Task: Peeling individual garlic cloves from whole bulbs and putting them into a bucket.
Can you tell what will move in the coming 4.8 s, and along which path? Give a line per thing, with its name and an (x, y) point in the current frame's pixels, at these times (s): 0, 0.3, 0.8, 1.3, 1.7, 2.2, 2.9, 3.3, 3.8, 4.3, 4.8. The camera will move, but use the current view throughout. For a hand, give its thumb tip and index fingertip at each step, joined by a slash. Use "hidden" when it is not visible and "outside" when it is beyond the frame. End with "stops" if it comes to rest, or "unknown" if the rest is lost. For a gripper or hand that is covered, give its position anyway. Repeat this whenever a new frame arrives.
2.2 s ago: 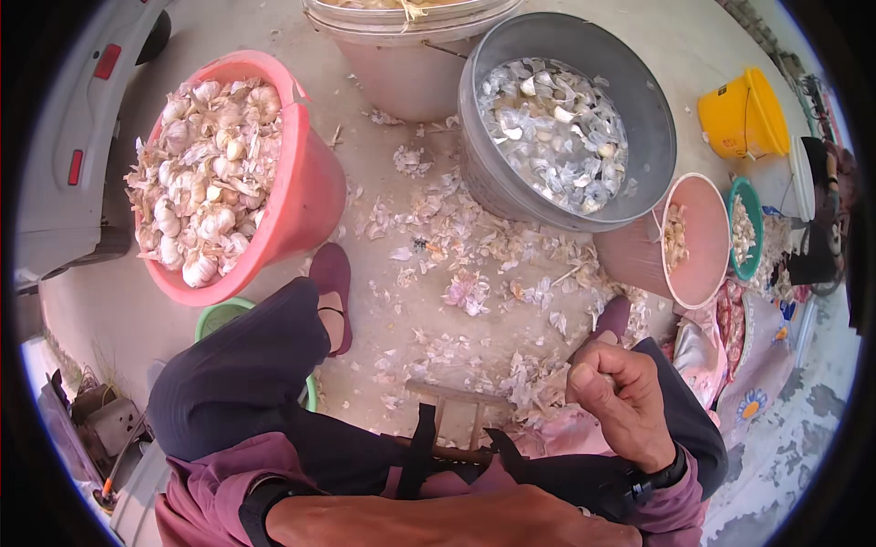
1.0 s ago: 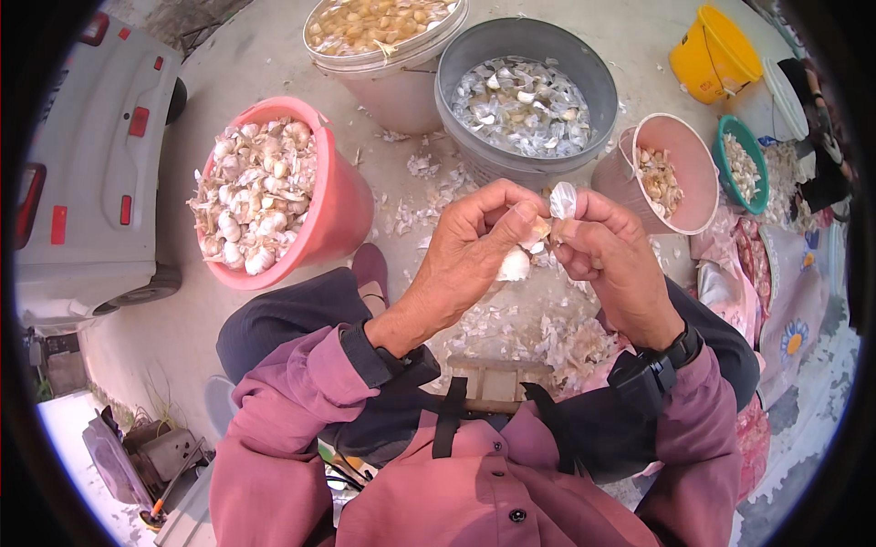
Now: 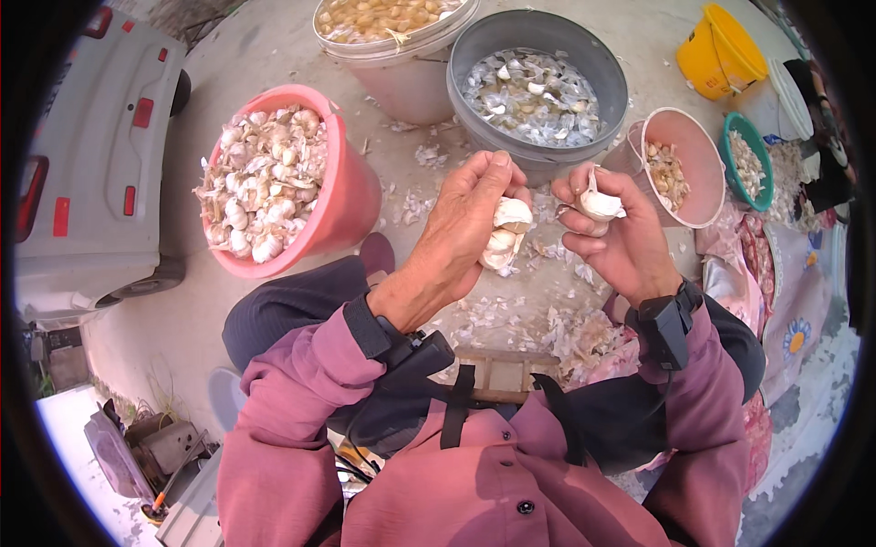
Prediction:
garlic bulb: (506, 232) (511, 225) (524, 215) (522, 225) (521, 226) (528, 226) (522, 219) (521, 225) (510, 212) (492, 194) (508, 180)
handful of garlic cloves: (600, 206) (586, 207) (583, 222) hidden hidden hidden hidden hidden (553, 235) (569, 230) hidden
left hand: (499, 152)/(522, 179) (490, 143)/(516, 182) (559, 228)/(536, 194) (533, 248)/(536, 194) (543, 243)/(537, 200) (544, 244)/(545, 198) (548, 239)/(535, 207) (551, 244)/(543, 211) (532, 221)/(529, 197) (514, 186)/(512, 179) (537, 191)/(507, 154)
right hand: (593, 172)/(578, 182) (543, 208)/(552, 204) (552, 216)/(560, 206) (539, 224)/(544, 215) (538, 218)/(542, 217) (540, 219)/(537, 229) (535, 210)/(544, 241) (541, 211)/(538, 238) (540, 223)/(531, 243) (576, 176)/(553, 208) (602, 142)/(575, 145)

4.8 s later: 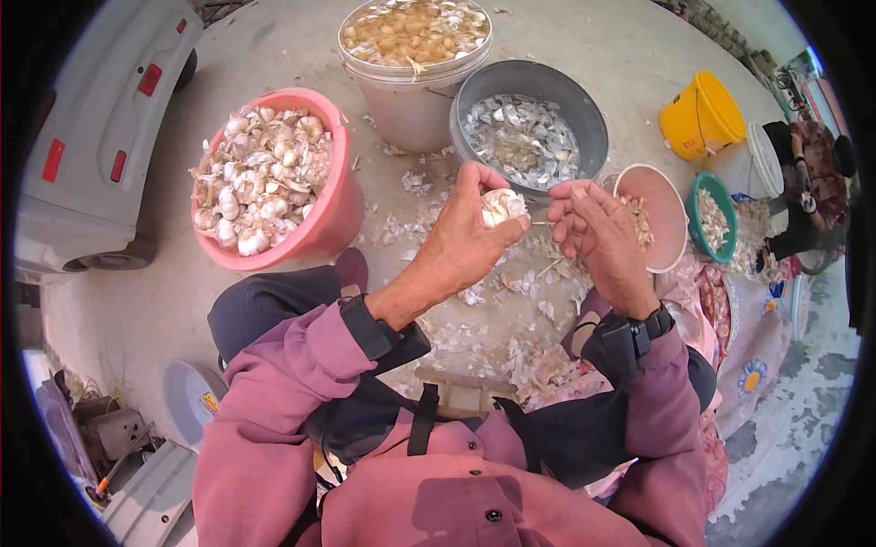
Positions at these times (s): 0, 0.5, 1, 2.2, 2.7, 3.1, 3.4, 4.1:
garlic bulb: (501, 209) (513, 251) (511, 259) (495, 261) (522, 218) (511, 235) (525, 238) (529, 258)
left hand: (524, 221)/(503, 187) (528, 278)/(529, 221) (519, 292)/(536, 220) (514, 285)/(512, 253) (553, 235)/(526, 212) (534, 252)/(518, 229) (545, 261)/(530, 238) (536, 273)/(523, 250)
right hand: (584, 186)/(559, 187) (524, 258)/(528, 246) (520, 244)/(526, 243) (514, 248)/(508, 249) (577, 213)/(562, 247) (582, 207)/(554, 227) (643, 194)/(630, 216) (528, 262)/(542, 239)

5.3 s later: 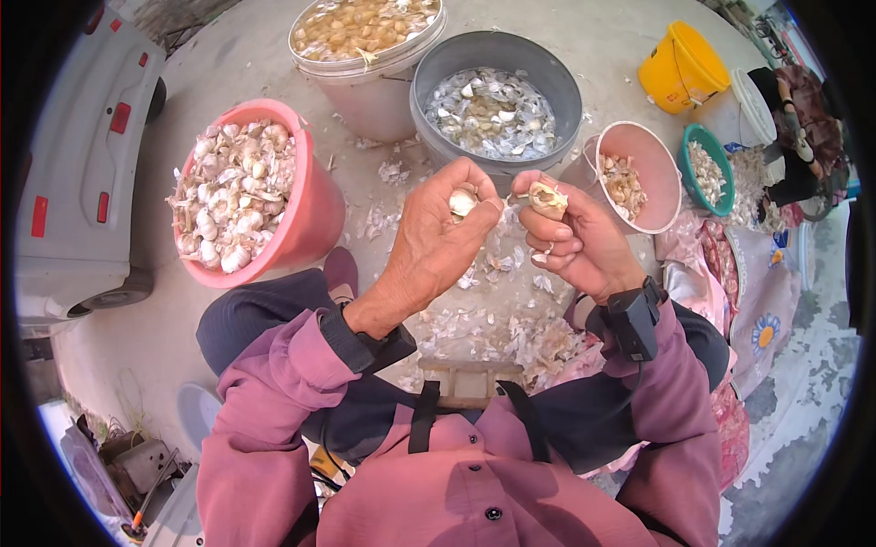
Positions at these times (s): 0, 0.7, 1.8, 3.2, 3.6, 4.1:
garlic bulb: (463, 204) (490, 238) (448, 221) (480, 223) (474, 218) (486, 218)
yellowish garlic clove: (547, 200) (539, 220) (525, 203) (512, 200) (502, 205) (509, 205)
left hand: (498, 209)/(490, 201) (524, 232)/(531, 206) (487, 204)/(494, 192) (510, 219)/(505, 189) (504, 215)/(497, 189) (504, 218)/(506, 191)
right hand: (547, 180)/(518, 191) (549, 196)/(522, 195) (555, 190)/(522, 188) (526, 204)/(509, 188) (517, 206)/(500, 195) (519, 216)/(521, 178)

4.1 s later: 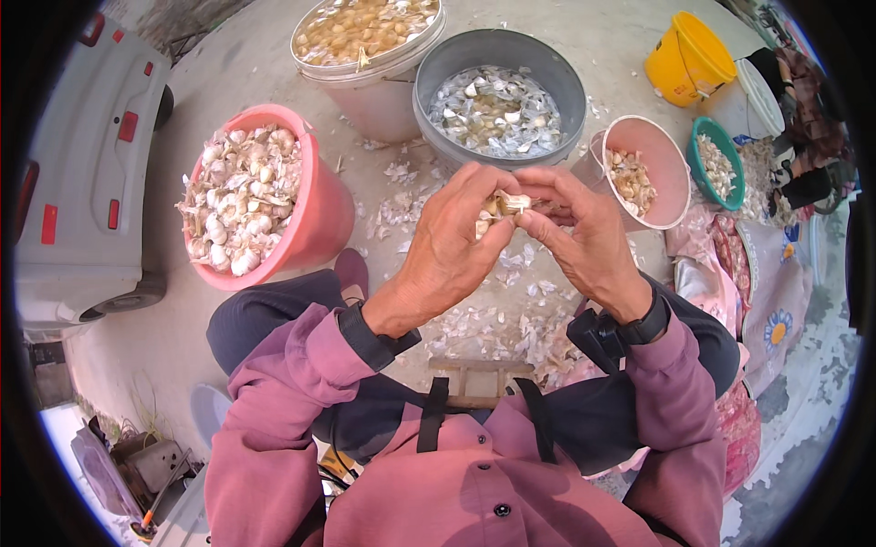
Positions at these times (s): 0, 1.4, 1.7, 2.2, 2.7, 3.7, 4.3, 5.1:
garlic bulb: (490, 217) (473, 206) (475, 209) (495, 242) hidden hidden (454, 215) (459, 220)
yellowish garlic clove: (513, 204) (507, 196) (512, 200) (516, 226) (524, 230) (540, 238) (490, 195) (510, 209)
left hand: (508, 217)/(510, 190) (512, 214)/(508, 176) (514, 216)/(514, 181) (514, 243)/(530, 209) (507, 261)/(538, 207) (528, 262)/(533, 228) (498, 201)/(489, 194) (507, 208)/(502, 201)
right hand: (523, 215)/(525, 176) (542, 204)/(562, 177) (553, 198)/(556, 183) (517, 224)/(498, 238) (506, 236)/(505, 260) (572, 188)/(515, 195) (494, 218)/(497, 189) (528, 191)/(521, 189)

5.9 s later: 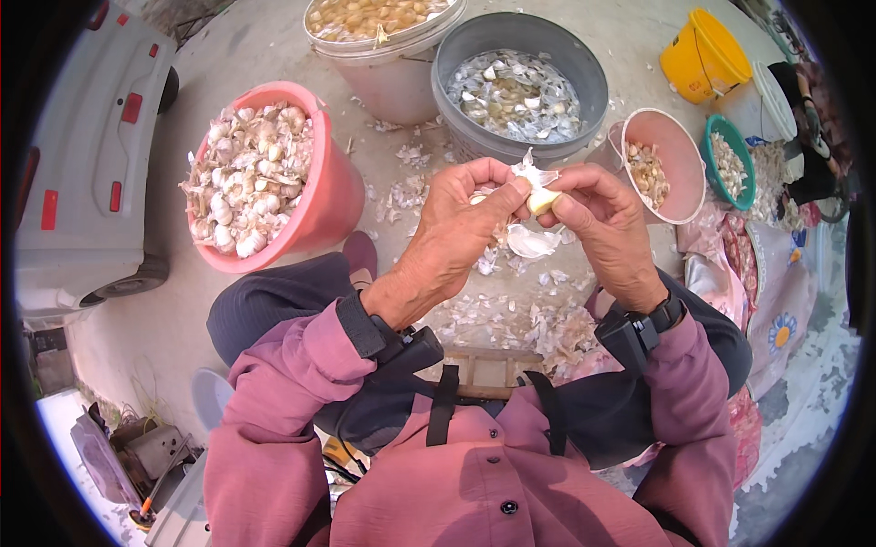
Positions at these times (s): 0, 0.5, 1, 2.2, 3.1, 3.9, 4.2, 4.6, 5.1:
garlic bulb: (485, 200) (493, 210) (519, 189) (497, 200) (483, 201) (517, 212) (515, 213) (500, 194) (500, 200)
yellowish garlic clove: (541, 200) (568, 200) hidden hidden hidden hidden hidden hidden hidden
few pale garlic cloves: hidden hidden hidden hidden hidden (654, 156) (647, 157) (596, 196) (543, 249)
left hand: (525, 184)/(525, 191) (513, 175)/(517, 183) (535, 210)/(526, 169) (510, 208)/(506, 187) (509, 203)/(503, 183) (535, 221)/(535, 198) (534, 221)/(534, 201) (537, 200)/(528, 196) (538, 244)/(539, 230)
right hand: (558, 204)/(549, 183) (582, 191)/(559, 175) (649, 150)/(623, 145) (526, 166)/(506, 179) (581, 143)/(562, 142) (662, 168)/(635, 111) (656, 171)/(628, 114) (604, 202)/(572, 152) (574, 181)/(508, 195)

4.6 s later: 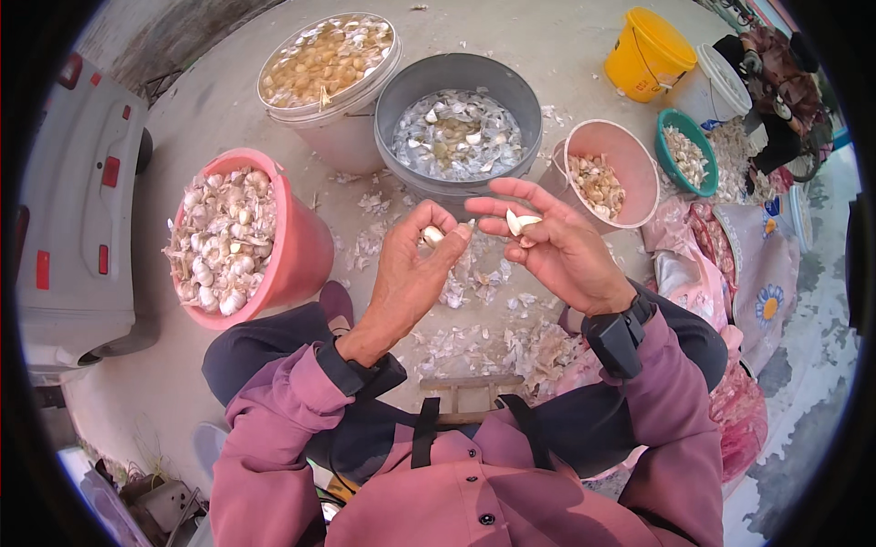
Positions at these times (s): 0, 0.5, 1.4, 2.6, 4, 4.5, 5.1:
garlic bulb: (434, 238) (436, 243) (439, 250) (438, 242) (444, 225) (458, 231) (433, 219)
few pale garlic cloves: (521, 224) (483, 280) (478, 249) (608, 170) hidden hidden hidden
left hand: (468, 238)/(461, 235) (478, 276)/(477, 263) (461, 256)/(461, 256) (449, 245)/(447, 226) (458, 234)/(444, 213) (469, 239)/(459, 220) (450, 219)/(445, 199)
right hand: (528, 229)/(494, 188) (500, 213)/(445, 236) (477, 245)/(477, 247) (588, 168)/(553, 175) (470, 209)/(469, 211) (481, 214)/(474, 209) (521, 192)/(494, 203)

